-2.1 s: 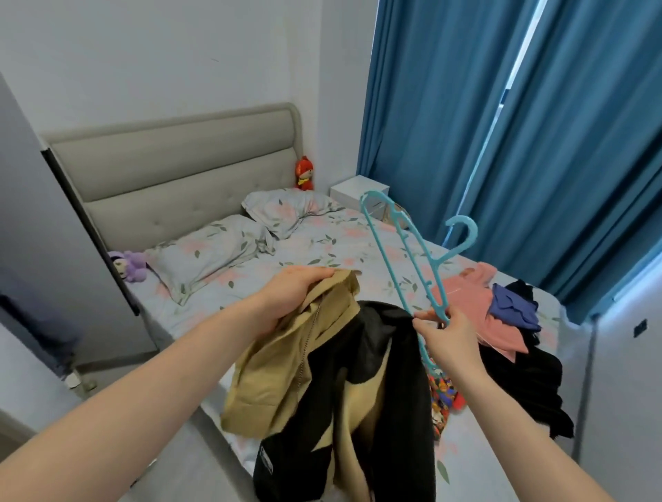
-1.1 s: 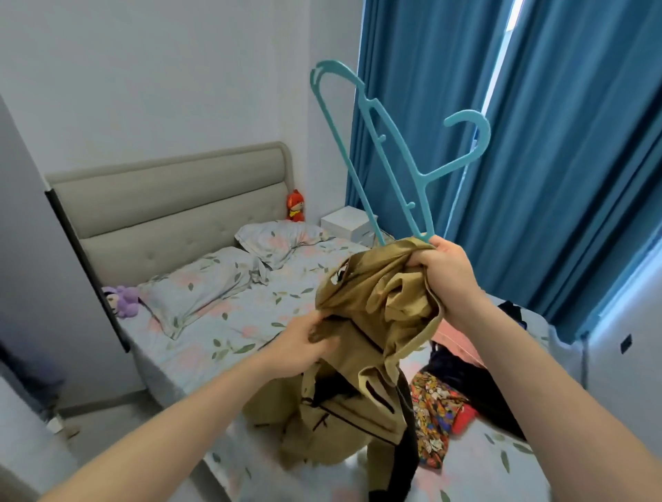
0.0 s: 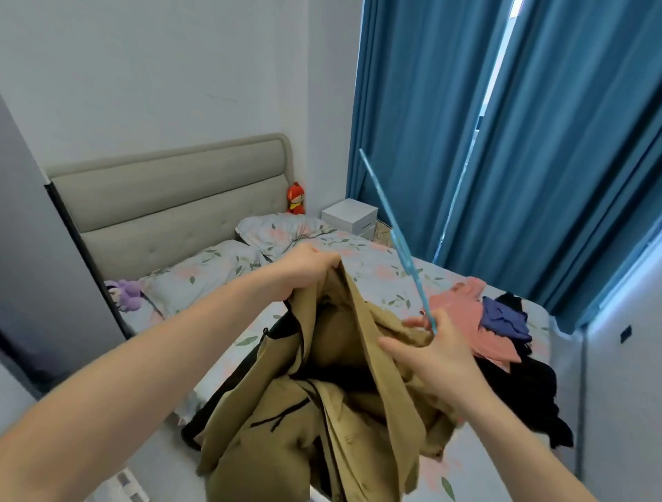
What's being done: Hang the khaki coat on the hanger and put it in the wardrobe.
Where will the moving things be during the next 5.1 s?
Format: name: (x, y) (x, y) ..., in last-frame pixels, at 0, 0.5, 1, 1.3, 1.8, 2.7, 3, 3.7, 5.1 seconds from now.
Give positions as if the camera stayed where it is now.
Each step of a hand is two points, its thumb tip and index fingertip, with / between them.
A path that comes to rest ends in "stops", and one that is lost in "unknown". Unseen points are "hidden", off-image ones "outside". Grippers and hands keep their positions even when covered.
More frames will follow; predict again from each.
khaki and black coat: (321, 398) (342, 405) (375, 405) (362, 391) (264, 388) (315, 365) (307, 356) (310, 330) (353, 337)
light blue plastic hanger: (405, 259) (415, 224) (399, 218) (432, 251) (416, 328) (375, 319) (394, 319) (393, 236) (349, 225)
left hand: (339, 259)/(326, 273) (329, 314)/(318, 316) (318, 362)/(326, 371) (318, 288)/(329, 306) (283, 261)/(286, 279) (365, 263)/(363, 274) (351, 273)/(368, 250) (330, 202)/(302, 212) (294, 231)/(281, 253)
right hand: (377, 341)/(411, 324) (404, 298)/(403, 295) (401, 290)/(401, 291) (438, 307)/(444, 310) (459, 347)/(454, 379) (400, 341)/(394, 363) (411, 347)/(416, 386) (362, 358)/(356, 385) (409, 198)/(394, 211)

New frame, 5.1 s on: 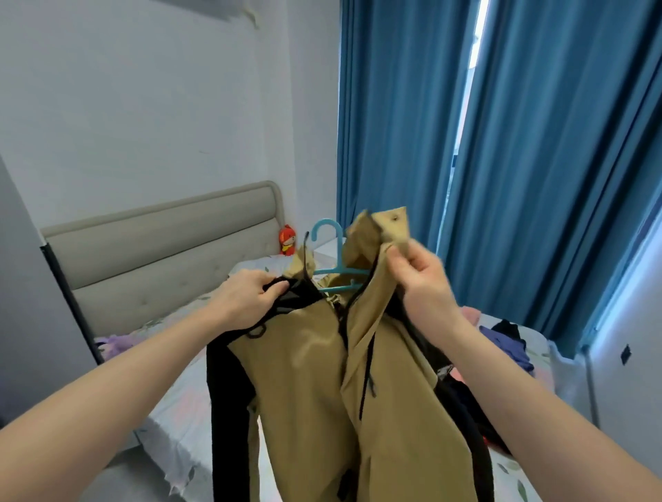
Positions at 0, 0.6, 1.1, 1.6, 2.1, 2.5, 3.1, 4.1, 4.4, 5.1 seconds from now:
khaki and black coat: (346, 383) (322, 372) (328, 394) (326, 408) (367, 406) (357, 429) (217, 444) (151, 326) (125, 306) (55, 308)
light blue plastic hanger: (337, 271) (345, 275) (326, 286) (340, 299) (339, 289) (330, 312) (207, 312) (134, 267) (110, 256) (35, 270)
left hand: (285, 280)/(273, 302) (280, 271)/(270, 291) (275, 287)/(278, 297) (294, 293)/(290, 282) (345, 328)/(326, 308) (320, 343)/(301, 344) (215, 355)/(190, 321) (7, 256)/outside outside outside
right hand: (387, 248)/(375, 260) (403, 285)/(400, 278) (378, 294)/(381, 324) (394, 307)/(390, 330) (390, 306)/(399, 327) (378, 336)/(397, 357) (251, 344)/(287, 356) (167, 280)/(179, 299) (143, 267)/(154, 281) (69, 274)/(81, 287)

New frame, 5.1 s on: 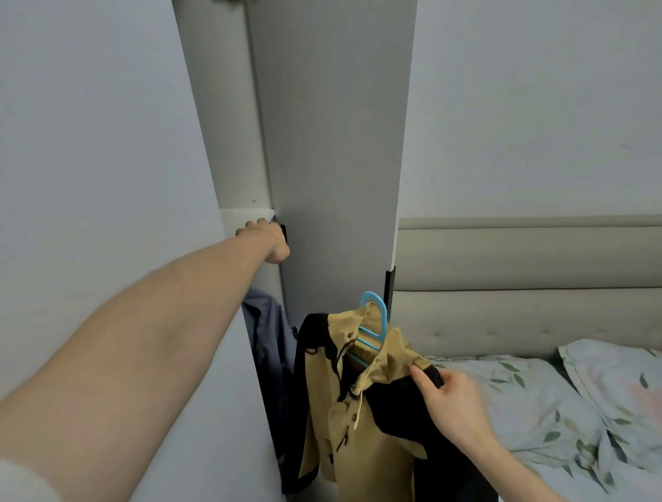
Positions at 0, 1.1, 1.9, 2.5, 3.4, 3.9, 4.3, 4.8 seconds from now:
khaki and black coat: (378, 424) (313, 317) (292, 322) (277, 336) (275, 331) stops
light blue plastic hanger: (376, 334) (267, 286) (244, 261) hidden hidden hidden hidden hidden
left hand: (274, 251)/(267, 234) (262, 230)/(260, 219) (257, 229)/(259, 220) (259, 228)/(260, 218) (256, 230)/(260, 221) (271, 244)/(266, 225) (307, 279)/(310, 263) (388, 328)/(400, 318)
right hand: (411, 367)/(419, 396) (292, 301)/(307, 311) (250, 283)/(262, 297) (238, 290)/(246, 300) (250, 303)/(257, 305) (288, 303)/(287, 300) (342, 313)/(342, 307) (455, 389)/(458, 378)

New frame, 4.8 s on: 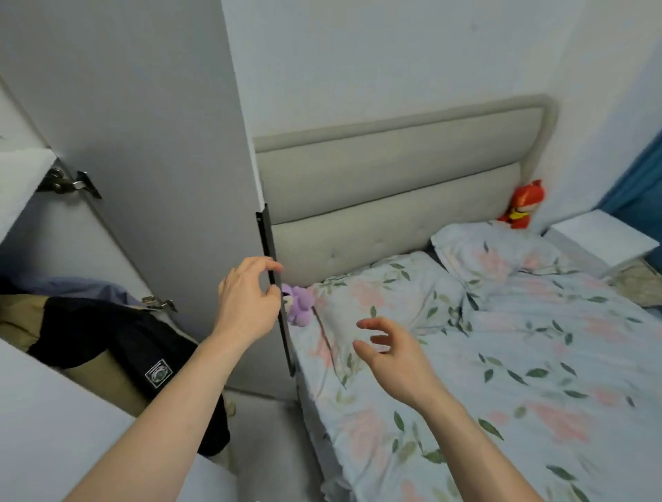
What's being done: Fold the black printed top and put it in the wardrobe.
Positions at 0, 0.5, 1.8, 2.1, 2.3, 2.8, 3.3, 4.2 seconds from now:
left hand: (271, 288)/(283, 272) (526, 454)/(550, 449) unknown
right hand: (357, 337)/(358, 322) outside unknown

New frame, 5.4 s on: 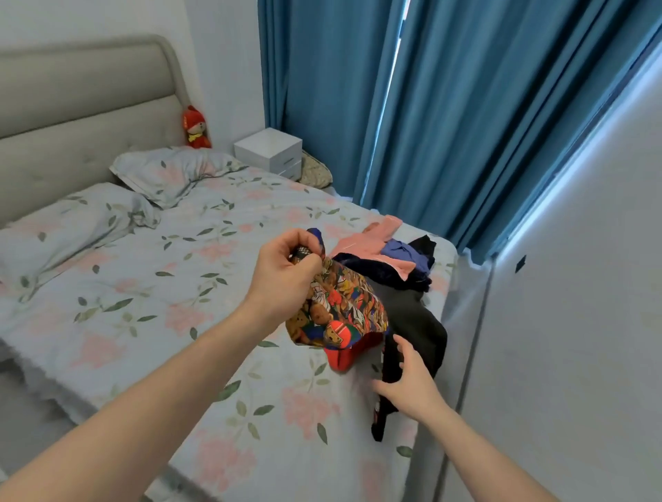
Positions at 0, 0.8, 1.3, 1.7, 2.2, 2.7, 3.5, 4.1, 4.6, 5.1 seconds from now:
black top with colorful print: (372, 316) (360, 324) (376, 371) (298, 388) (288, 393) (267, 425) (284, 363) (426, 121) (264, 286) (230, 362)
left hand: (313, 266)/(318, 259) (153, 117)/(164, 101) (347, 375)/(369, 287) (310, 302)/(301, 306) (179, 334)/(138, 318) (136, 366)/(93, 383) (125, 234)/(141, 233) outside (136, 262)/(172, 242) (128, 358)/(120, 352)
right hand: (369, 382)/(394, 334) (462, 299)/(440, 283) (352, 277)/(325, 285) (331, 467)/(321, 437) (440, 392)/(430, 408) (377, 467)/(414, 476) (373, 285)/(370, 293) unknown

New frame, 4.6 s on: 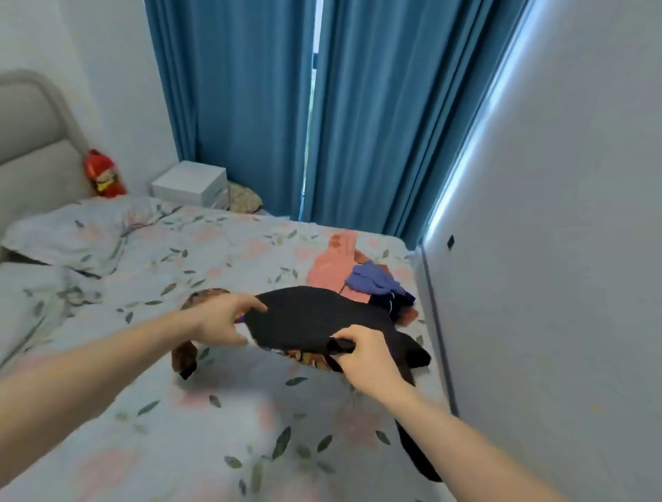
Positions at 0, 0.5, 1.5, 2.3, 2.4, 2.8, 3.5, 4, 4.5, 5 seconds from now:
black top with colorful print: (316, 323) (309, 412) (344, 405) (346, 235) (357, 190) (380, 153) (322, 413) (313, 446) (313, 431) (312, 413)
left hand: (244, 339)/(261, 308) (280, 437)/(275, 434) (296, 330)/(281, 346) (280, 117)/(274, 125) (284, 52)/(280, 62) (279, 52)/(275, 44) (233, 490)/(219, 500) outside (229, 413)/(222, 406) (243, 363)/(247, 339)
right hand: (337, 356)/(327, 352) (299, 459)/(308, 447) (399, 393)/(402, 402) (470, 174)/(453, 164) (495, 125)/(474, 109) (522, 95)/(489, 74) (391, 463)/(376, 467) outside (330, 441)/(339, 415) (285, 432)/(313, 395)

